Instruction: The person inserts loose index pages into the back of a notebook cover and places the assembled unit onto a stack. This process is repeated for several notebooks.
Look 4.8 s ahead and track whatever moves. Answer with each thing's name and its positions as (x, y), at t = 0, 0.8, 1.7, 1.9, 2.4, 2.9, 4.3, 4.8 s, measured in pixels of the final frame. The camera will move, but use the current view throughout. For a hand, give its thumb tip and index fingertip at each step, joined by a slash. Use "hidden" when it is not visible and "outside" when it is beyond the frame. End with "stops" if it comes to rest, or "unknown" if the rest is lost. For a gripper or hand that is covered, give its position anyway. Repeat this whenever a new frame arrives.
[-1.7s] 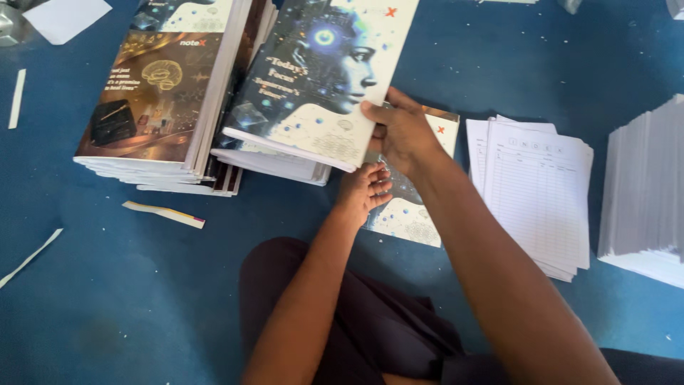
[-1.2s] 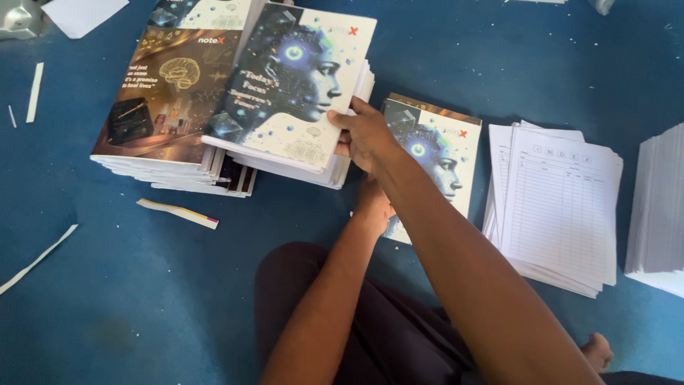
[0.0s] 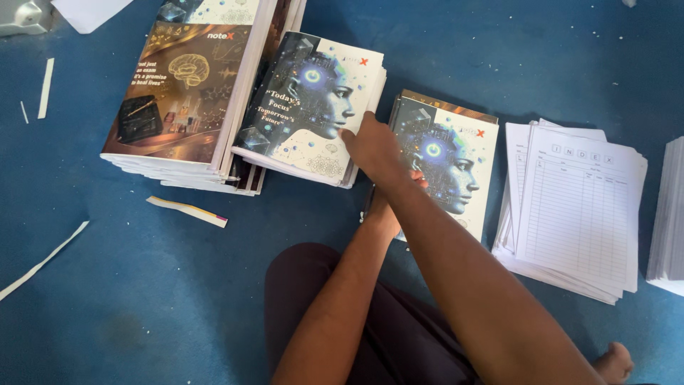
folded white index sheet: (582, 209) (582, 209) (582, 209) (582, 209) (583, 203) (570, 206) (541, 200) (543, 199)
left hand: (410, 171)/(418, 174) (420, 175)/(421, 175) (445, 234)/(451, 206) (440, 231)/(447, 203) (458, 220)/(462, 202) (462, 202)/(458, 199) (442, 213)/(441, 201) (435, 201)/(431, 198)
right hand: (343, 132)/(366, 126) (475, 151)/(482, 140) (556, 262)/(637, 258) (554, 262)/(634, 253) (567, 254)/(630, 215) (500, 249)/(537, 197) (525, 231)/(543, 242) (566, 225)/(578, 215)

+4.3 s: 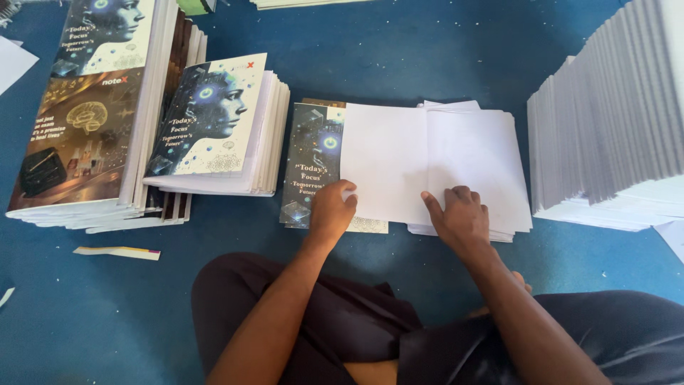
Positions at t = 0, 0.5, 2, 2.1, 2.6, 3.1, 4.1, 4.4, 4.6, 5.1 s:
folded white index sheet: (430, 166) (429, 165) (432, 164) (433, 164) (433, 165) (434, 165) (495, 205) stops
bundle of ruled pages: hidden outside outside outside (677, 45) (605, 40) (460, 171) (460, 133) (454, 117) (432, 142)
left hand: (354, 196)/(352, 186) (343, 186)/(341, 185) (342, 183)/(343, 184) (343, 183)/(344, 186) (345, 183)/(346, 187) (345, 182)/(345, 176) (438, 163)/(435, 153) (409, 137)/(410, 126) (394, 115)/(399, 109) (379, 129)/(384, 127)
right hand: (425, 196)/(446, 204) (447, 182)/(457, 171) outside outside outside (673, 90)/(675, 67) (485, 160)/(488, 139) (500, 133)/(623, 67) (484, 148)/(500, 139) (459, 164)/(459, 150)

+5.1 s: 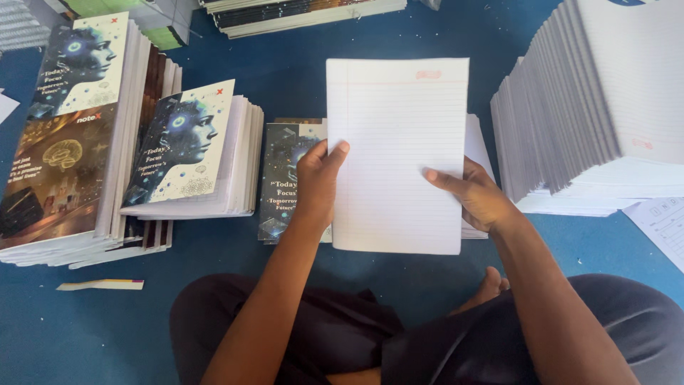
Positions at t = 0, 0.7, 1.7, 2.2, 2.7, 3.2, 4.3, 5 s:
folded white index sheet: (474, 144) (384, 173) (379, 170) (383, 172) (392, 159) (400, 151) (409, 175) (410, 175)
bundle of ruled pages: (398, 155) (455, 155) (445, 159) (446, 166) (447, 166) (451, 167) hidden hidden
left hand: (346, 146)/(352, 143) (357, 213)/(331, 190) (349, 211)/(325, 199) (393, 221)/(370, 203) (370, 217)/(365, 185) (404, 219)/(393, 198) (361, 188)/(354, 167) (355, 185)/(351, 163)
right hand: (426, 174)/(428, 159) (479, 162)/(486, 151) (467, 164)/(474, 152) (465, 167)/(474, 160) (466, 168)/(475, 162) (468, 169)/(478, 165) (438, 179)/(431, 169) (440, 177)/(430, 170)

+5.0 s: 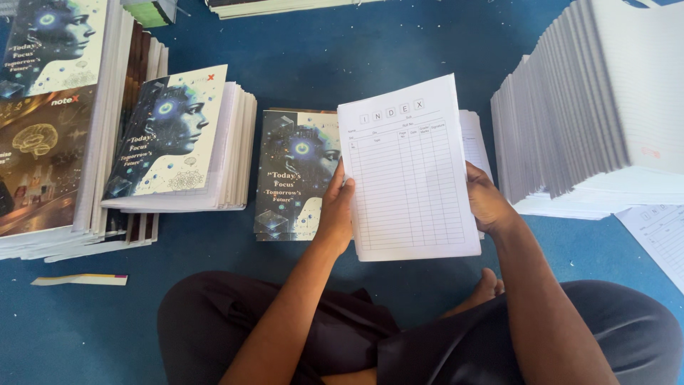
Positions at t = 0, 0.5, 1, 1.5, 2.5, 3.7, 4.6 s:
folded white index sheet: (409, 171) (408, 171) (408, 171) (404, 172) (394, 169) (400, 175) (429, 169)
left hand: (354, 179)/(349, 157) (353, 179)/(349, 156) (351, 179)/(351, 159) (351, 178)/(363, 175) (352, 175)/(363, 171) (355, 179)/(364, 177) (321, 244)/(331, 211)
right hand: (440, 174)/(431, 166) (441, 176)/(429, 168) (441, 174)/(429, 168) (433, 176)/(427, 169) (458, 146)/(439, 155) (423, 189)/(423, 175) (446, 178)/(449, 167)

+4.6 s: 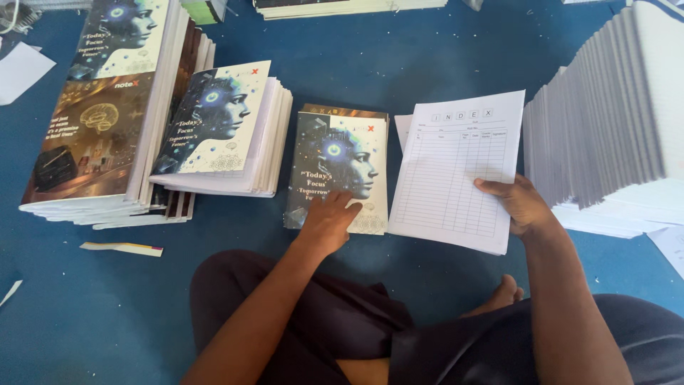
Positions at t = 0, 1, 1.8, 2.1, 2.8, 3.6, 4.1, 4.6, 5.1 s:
folded white index sheet: (457, 171) (428, 178) (437, 168) (450, 162) (468, 149) hidden hidden hidden hidden
blue robot-face notebook cover: (339, 171) (340, 156) (354, 158) (363, 152) (402, 176) (407, 177) (410, 176) (408, 172) (404, 176)
left hand: (345, 236)/(357, 206) (349, 190)/(346, 185) (319, 176)/(304, 165) (319, 170)/(310, 151) (347, 178)/(340, 151) (352, 180)/(346, 154) (355, 183)/(349, 156) stops
right hand: (475, 181)/(478, 171) (445, 185)/(445, 180) (438, 183)/(436, 174) (440, 182)/(438, 170) (434, 190)/(431, 178) (433, 194)/(428, 180) (438, 194)/(439, 180) (438, 188)/(440, 178) (434, 192)/(431, 180)

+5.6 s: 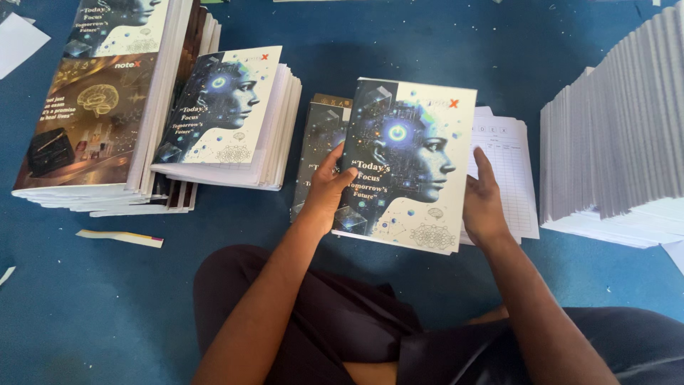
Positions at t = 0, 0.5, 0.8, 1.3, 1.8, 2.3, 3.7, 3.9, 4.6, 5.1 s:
blue robot-face notebook cover: (405, 166) (398, 169) (399, 142) (271, 86) (211, 93) (227, 114) (220, 108) stops
left hand: (358, 171)/(351, 144) (351, 170)/(346, 140) (314, 151)/(328, 150) (325, 163)/(332, 168) (331, 160)/(335, 160) (337, 168)/(344, 168) (342, 166)/(348, 169) (339, 173)/(346, 170) (362, 182)/(367, 172) (365, 186)/(371, 173)
right hand: (455, 178)/(472, 154) (438, 190)/(439, 173) (439, 166)/(435, 146) (317, 107)/(314, 92) (252, 107)/(255, 95) (264, 124)/(267, 114) (283, 108)/(297, 95) (337, 115)/(344, 99) (490, 211)/(521, 196) (477, 224)/(529, 205)

